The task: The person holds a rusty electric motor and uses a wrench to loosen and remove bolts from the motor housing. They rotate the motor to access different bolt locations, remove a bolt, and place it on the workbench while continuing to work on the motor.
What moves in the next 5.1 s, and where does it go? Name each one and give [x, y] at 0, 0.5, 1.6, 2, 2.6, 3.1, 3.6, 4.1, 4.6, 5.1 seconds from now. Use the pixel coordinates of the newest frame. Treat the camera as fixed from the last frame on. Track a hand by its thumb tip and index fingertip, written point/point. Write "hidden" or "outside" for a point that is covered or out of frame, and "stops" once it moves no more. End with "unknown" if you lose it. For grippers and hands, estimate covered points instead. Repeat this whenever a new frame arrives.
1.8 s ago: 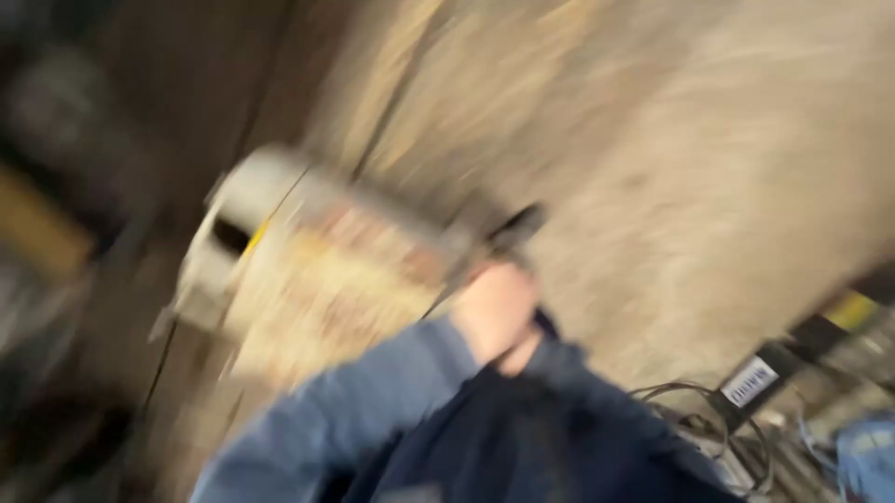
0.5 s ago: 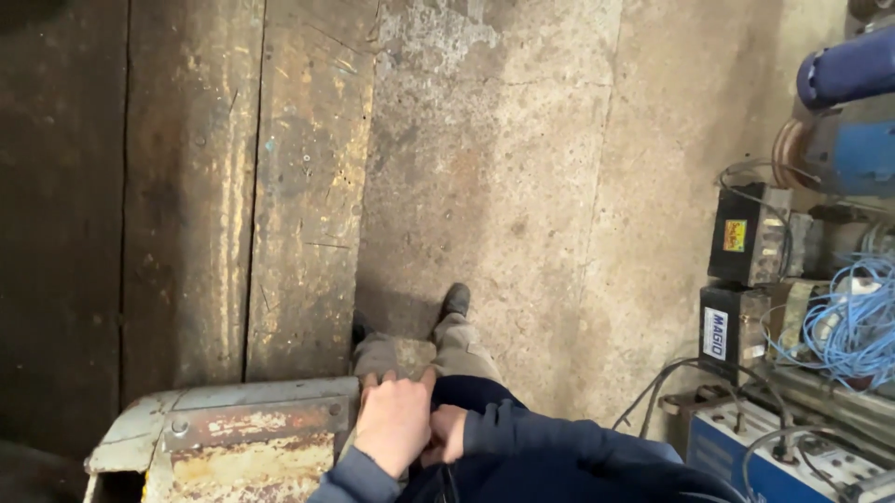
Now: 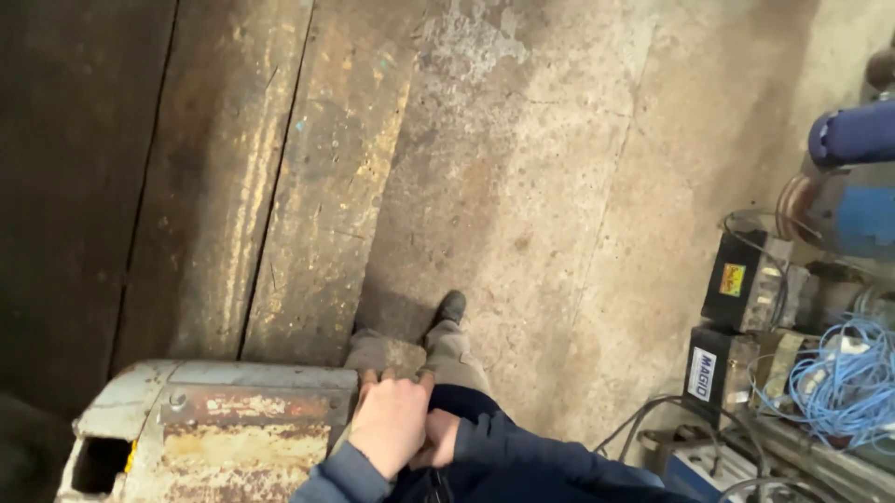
rusty electric motor: [217, 436] [219, 438] [238, 412] [267, 413] [293, 356] [285, 268] [236, 272] stops
left hand: [414, 426]/[422, 391] [416, 417]/[422, 386] [427, 416]/[436, 385] [448, 413]/[445, 389] [510, 436]/[512, 392] [414, 478]/[395, 476] [384, 486]/[361, 473] outside [320, 498]/[313, 490] outside
right hand: [414, 468]/[404, 447] [417, 465]/[401, 442] [420, 446]/[408, 428] [438, 439]/[429, 422] [463, 409]/[444, 391] [402, 373]/[405, 360] [417, 340]/[419, 337] [375, 386]/[378, 384] [305, 468]/[309, 454] [272, 438]/[276, 426]

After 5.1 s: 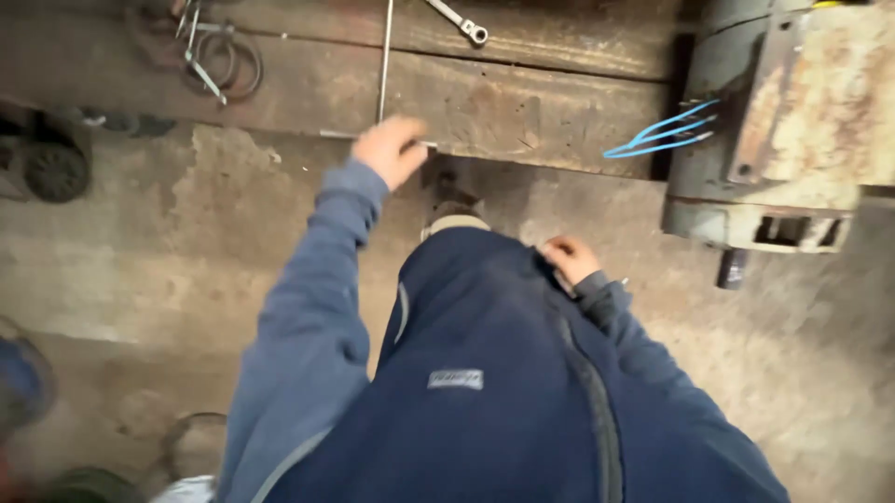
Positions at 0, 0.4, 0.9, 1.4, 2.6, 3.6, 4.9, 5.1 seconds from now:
rusty electric motor: [772, 119] [772, 119] [772, 119] [772, 119] [772, 119] [643, 121] [612, 89] [612, 97]
silver combination wrench: [450, 15] [450, 15] [630, 188] [810, 254] [887, 297] [876, 285] [806, 297] [767, 265]
left hand: [424, 149]/[424, 128] [398, 82]/[415, 57] [548, 177]/[556, 175] [659, 247]/[692, 254] [697, 77]/[720, 35] [690, 53]/[709, 3] [672, 8]/outside [682, 19]/outside
right hand: [547, 248]/[547, 246] [563, 224]/[568, 224] [584, 231]/[595, 223] [727, 280]/[707, 256] [819, 306]/[772, 300] [801, 258]/[772, 272] [797, 303]/[773, 308] [771, 267]/[752, 277]

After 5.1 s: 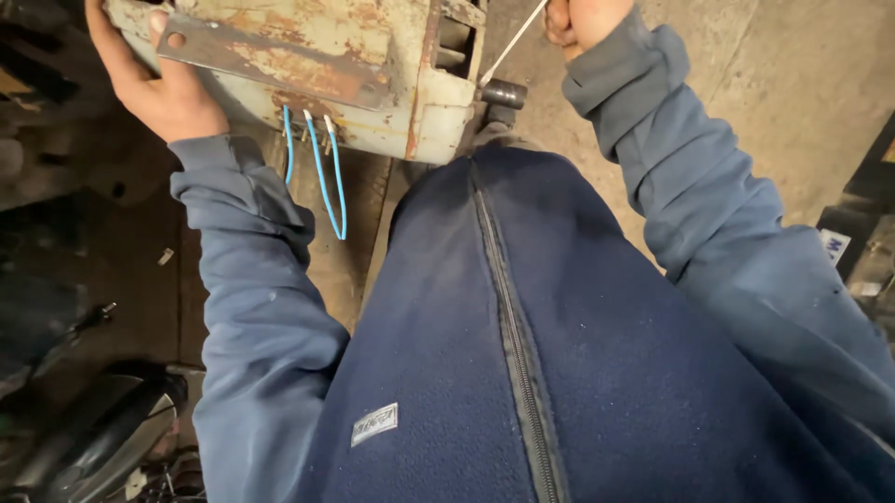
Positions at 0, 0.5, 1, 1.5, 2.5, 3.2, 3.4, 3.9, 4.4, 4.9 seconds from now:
rusty electric motor: [301, 73] [321, 73] [337, 74] [341, 65] [352, 62] [331, 53] [326, 50] [333, 56] [339, 53] [334, 49]
silver combination wrench: [527, 25] [524, 33] [524, 27] [529, 27] [546, 38] [635, 28] [581, 19] [566, 23] [601, 22] [532, 76]
left hand: [164, 24]/outside [175, 9]/outside [179, 2]/outside outside outside outside outside outside outside outside
right hand: outside outside/[557, 9] outside/[542, 5] outside/[530, 7] outside/[549, 7] outside/[644, 13] outside outside/[575, 6] [571, 33]/[568, 57] [506, 77]/[522, 60]

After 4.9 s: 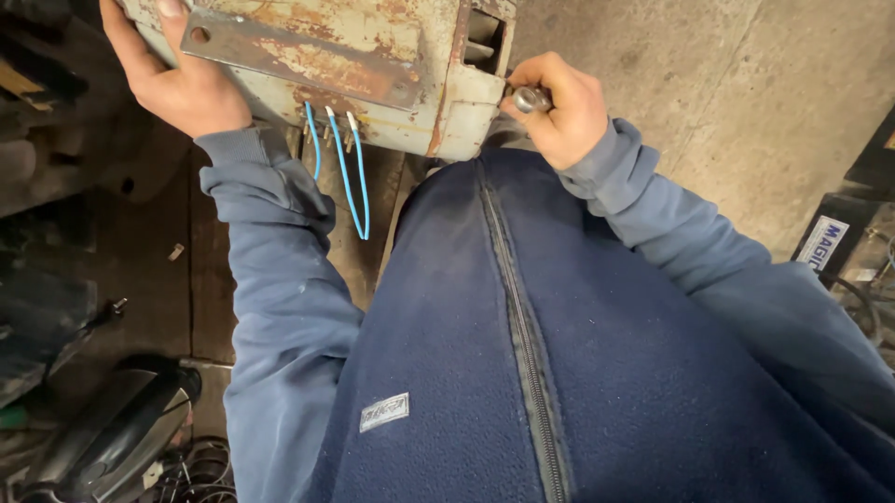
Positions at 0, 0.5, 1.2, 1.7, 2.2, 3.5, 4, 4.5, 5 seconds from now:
rusty electric motor: [329, 67] [324, 66] [325, 67] [323, 65] [325, 53] [265, 47] [242, 119] [224, 133] [199, 119]
silver combination wrench: [529, 99] [538, 88] [546, 105] [545, 99] [542, 94] [551, 127] [537, 174] [532, 179] [534, 135]
long thin through bolt: hidden hidden hidden hidden hidden hidden [97, 8] outside outside
left hand: [168, 9]/outside [169, 14]/outside [170, 13]/outside [167, 12]/outside outside outside [70, 12]/outside outside outside
right hand: [504, 100]/[519, 83] [508, 84]/[517, 80] [508, 103]/[516, 84] [507, 104]/[517, 85] [508, 100]/[510, 84] [521, 118]/[529, 95] [505, 163]/[514, 147] [502, 163]/[511, 144] [505, 114]/[515, 102]

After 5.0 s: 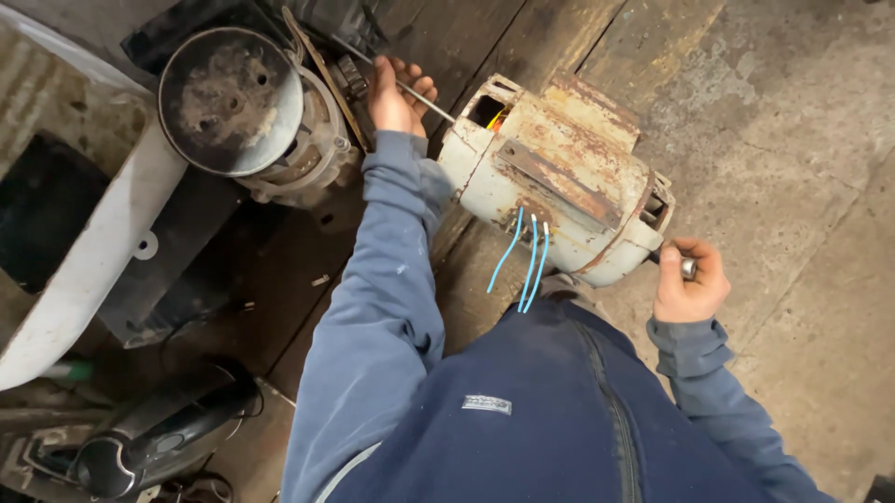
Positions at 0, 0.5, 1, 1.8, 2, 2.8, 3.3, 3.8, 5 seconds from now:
rusty electric motor: [555, 182] [597, 191] [581, 170] [562, 179] [564, 180] [570, 157] [582, 149] [591, 138] [591, 138]
silver combination wrench: [688, 268] [688, 254] [685, 206] [656, 196] [692, 182] [682, 185] [692, 209] [646, 332] [766, 481]
long thin through bolt: [394, 81] [405, 82] [416, 53] [372, 29] [373, 37] [426, 15] [438, 166] [541, 267] [740, 395]
left hand: [377, 61]/[399, 69] [381, 59]/[401, 61] [382, 20]/[404, 24] outside outside outside [457, 186]/[465, 167] [533, 270]/[564, 288] [750, 400]/[778, 428]
right hand: [670, 248]/[676, 244] [668, 234]/[681, 225] [659, 197]/[667, 183] [638, 190]/[639, 180] [673, 175]/[670, 167] [667, 177]/[663, 171] [675, 200]/[676, 193] [628, 326]/[628, 308] [754, 466]/[756, 450]

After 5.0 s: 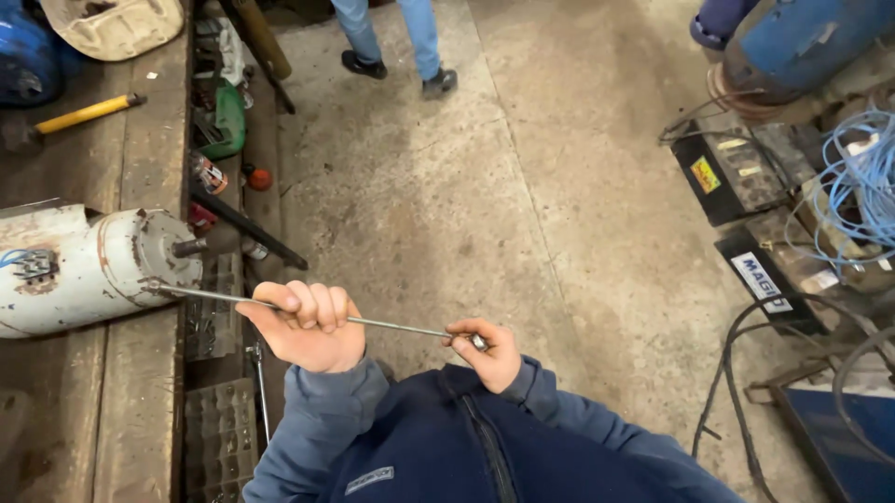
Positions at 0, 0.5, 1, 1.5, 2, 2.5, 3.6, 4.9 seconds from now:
silver combination wrench: [478, 344] [484, 342] [504, 337] [504, 335] [510, 331] [521, 324] [512, 330] [526, 305]
long thin through bolt: [305, 310] [327, 305] [362, 307] [359, 312] [370, 304] [378, 311] [374, 315] [336, 338]
left hand: [236, 310]/[288, 309] [275, 313]/[316, 294] [386, 306]/[397, 299] [399, 307]/[404, 299] [401, 303]/[408, 309] [412, 308]/[418, 308] [418, 320]/[421, 317] [422, 322]/[428, 314]
right hand: [457, 342]/[450, 330] [471, 321]/[459, 320] [504, 297]/[487, 309] [493, 308]/[482, 308] [488, 323]/[487, 311] [498, 312]/[501, 305] [503, 309]/[492, 319] [498, 299]/[492, 295]

